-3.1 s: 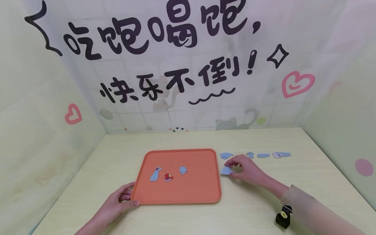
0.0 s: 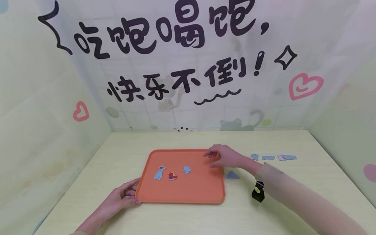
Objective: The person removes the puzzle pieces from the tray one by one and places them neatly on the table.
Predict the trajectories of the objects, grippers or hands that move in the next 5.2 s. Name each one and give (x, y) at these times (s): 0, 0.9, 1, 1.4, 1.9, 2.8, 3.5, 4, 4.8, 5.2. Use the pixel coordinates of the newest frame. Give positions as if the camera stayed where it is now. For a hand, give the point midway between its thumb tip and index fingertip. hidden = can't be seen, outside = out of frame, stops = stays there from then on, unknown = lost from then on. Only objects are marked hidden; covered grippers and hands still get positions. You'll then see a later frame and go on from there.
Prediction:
small jagged blue puzzle piece: (187, 170) (187, 170) (187, 170) (187, 170) (188, 168) (211, 160) (233, 165) (242, 168) (250, 175) (250, 175)
right hand: (200, 161) (179, 166) (179, 167) (180, 170) (180, 168) (203, 160) (225, 163) (234, 167) (242, 173) (242, 174)

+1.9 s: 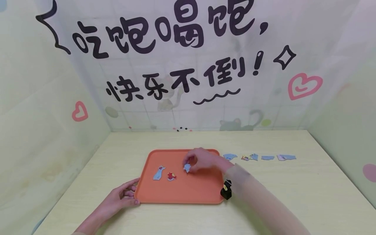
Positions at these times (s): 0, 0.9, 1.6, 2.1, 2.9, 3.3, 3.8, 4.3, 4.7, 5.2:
small jagged blue puzzle piece: (187, 168) (211, 160) (233, 164) (242, 168) (250, 175) stops
right hand: (180, 168) (203, 160) (224, 163) (233, 167) (241, 173) (241, 173) (241, 173) (240, 174) (240, 174) (232, 166)

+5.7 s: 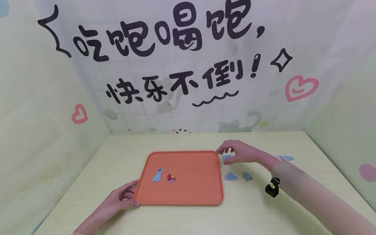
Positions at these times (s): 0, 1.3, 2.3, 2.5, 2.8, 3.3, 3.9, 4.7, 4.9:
red patterned puzzle piece: (171, 178) (171, 178) (171, 178) (170, 178) (171, 178) (174, 172) (185, 166) (211, 162) (218, 164)
right hand: (213, 158) (166, 168) (164, 178) (164, 178) (164, 178) (168, 172) (178, 165) (203, 162) (210, 163)

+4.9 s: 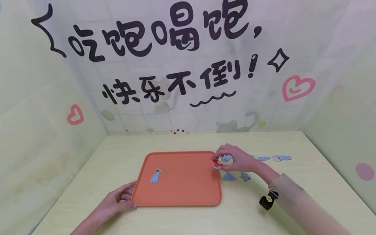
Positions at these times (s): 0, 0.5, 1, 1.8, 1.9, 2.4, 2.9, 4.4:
red patterned puzzle piece: (216, 164) (234, 169) (249, 171) (261, 177) stops
right hand: (209, 164) (226, 168) (240, 170) (252, 176) (252, 177) (253, 177) (255, 176) (225, 161)

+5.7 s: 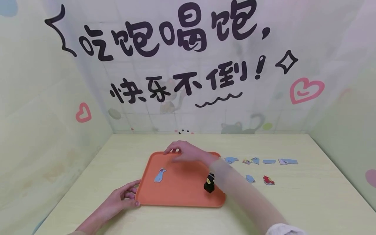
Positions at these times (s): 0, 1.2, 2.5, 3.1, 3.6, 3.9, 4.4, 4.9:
long blue puzzle piece with a purple spot: (160, 175) (160, 175) (166, 176) (172, 173) (181, 168) (194, 164) (227, 160) (260, 162)
right hand: (162, 157) (155, 172) (165, 174) (170, 172) (179, 168) (193, 165) (225, 162) (258, 165)

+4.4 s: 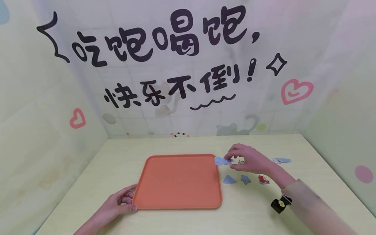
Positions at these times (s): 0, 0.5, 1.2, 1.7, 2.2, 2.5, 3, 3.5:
long blue puzzle piece with a purple spot: (223, 161) (254, 162) (276, 172) (284, 177) (284, 178) stops
right hand: (221, 163) (252, 165) (274, 173) (281, 177) stops

